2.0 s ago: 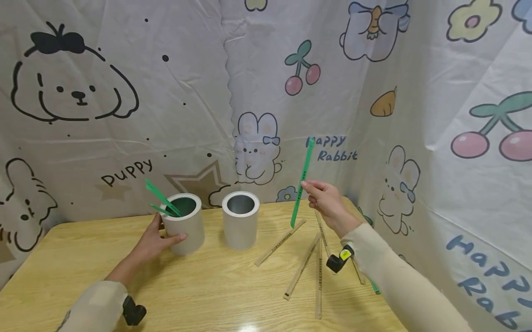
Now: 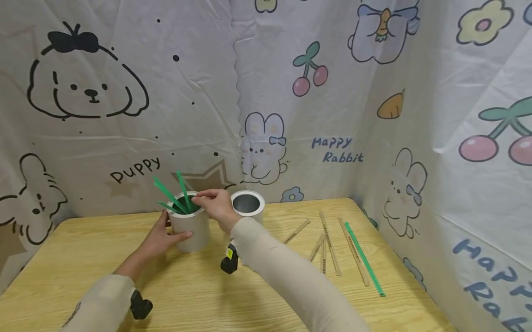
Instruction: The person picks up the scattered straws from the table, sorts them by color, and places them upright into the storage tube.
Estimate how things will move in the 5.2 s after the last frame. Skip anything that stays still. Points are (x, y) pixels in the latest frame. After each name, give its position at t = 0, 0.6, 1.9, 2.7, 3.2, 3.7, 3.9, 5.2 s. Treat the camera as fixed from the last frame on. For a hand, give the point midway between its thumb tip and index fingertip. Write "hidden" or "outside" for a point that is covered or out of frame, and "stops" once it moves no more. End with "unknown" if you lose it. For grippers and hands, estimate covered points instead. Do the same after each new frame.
green wrapped straw: (364, 258) (364, 258) (364, 258) (366, 258) (366, 254) (371, 232) (364, 223) (244, 153)
right hand: (196, 196) (220, 193) (341, 224) (359, 248) (361, 251) (364, 230) (357, 221) (243, 156)

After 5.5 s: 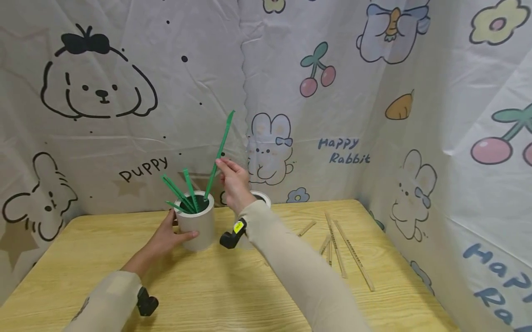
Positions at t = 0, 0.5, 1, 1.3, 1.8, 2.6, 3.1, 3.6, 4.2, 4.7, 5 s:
green wrapped straw: (219, 156) (203, 175) (184, 192) (184, 192) (184, 192) (184, 192) (184, 192) (184, 192) (184, 192) (184, 192) hidden
left hand: (193, 215) (193, 215) (193, 215) (192, 217) (188, 219) (183, 241) (222, 234) (238, 223) (248, 210) stops
right hand: (219, 159) (205, 181) (203, 190) (210, 192) (240, 195) (300, 205) (324, 216) (345, 231) (348, 243) (347, 247) (350, 247)

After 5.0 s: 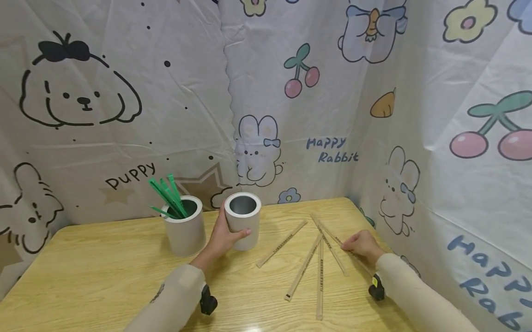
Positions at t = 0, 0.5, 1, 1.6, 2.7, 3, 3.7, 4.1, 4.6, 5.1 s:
tan wrapped straw: (345, 247) (350, 225) (341, 186) (309, 159) (246, 176) (242, 193) stops
right hand: (341, 245) (344, 224) (337, 190) (305, 166) (248, 182) (251, 186) (297, 204) (323, 222) (325, 239) (327, 240)

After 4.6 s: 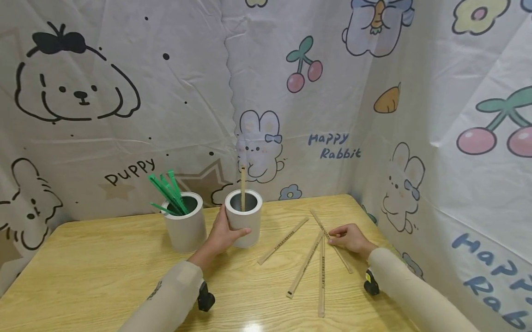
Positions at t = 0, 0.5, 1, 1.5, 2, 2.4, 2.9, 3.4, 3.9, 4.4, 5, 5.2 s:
tan wrapped straw: (331, 241) (332, 236) (335, 223) (321, 193) (296, 156) (274, 143) (258, 165) (251, 179) (227, 190) stops
right hand: (327, 236) (329, 237) (329, 219) (318, 188) (296, 158) (274, 152) (257, 164) (252, 180) (271, 182) (296, 195) (319, 228) (321, 244)

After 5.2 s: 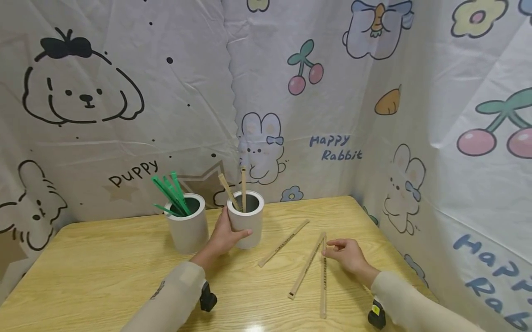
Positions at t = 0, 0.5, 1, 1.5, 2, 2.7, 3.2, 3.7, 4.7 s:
tan wrapped straw: (323, 275) (331, 271) (344, 253) (323, 202) (287, 159) (255, 173) (239, 189) stops
right hand: (322, 245) (326, 253) (335, 240) (318, 190) (287, 152) (256, 168) (287, 182) (304, 223) (302, 245)

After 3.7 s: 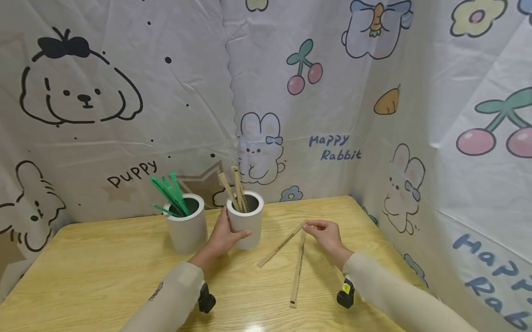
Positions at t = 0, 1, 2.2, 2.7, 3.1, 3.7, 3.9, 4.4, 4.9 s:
tan wrapped straw: (298, 267) (307, 266) (277, 158) (253, 168) (242, 190) stops
tan wrapped straw: (283, 243) (283, 243) (283, 243) (283, 243) (283, 243) (283, 243) (276, 242) (280, 242) (291, 236)
right hand: (303, 223) (301, 245) (277, 145) (254, 154) (268, 169) (284, 220) (284, 226) (282, 230) (287, 231)

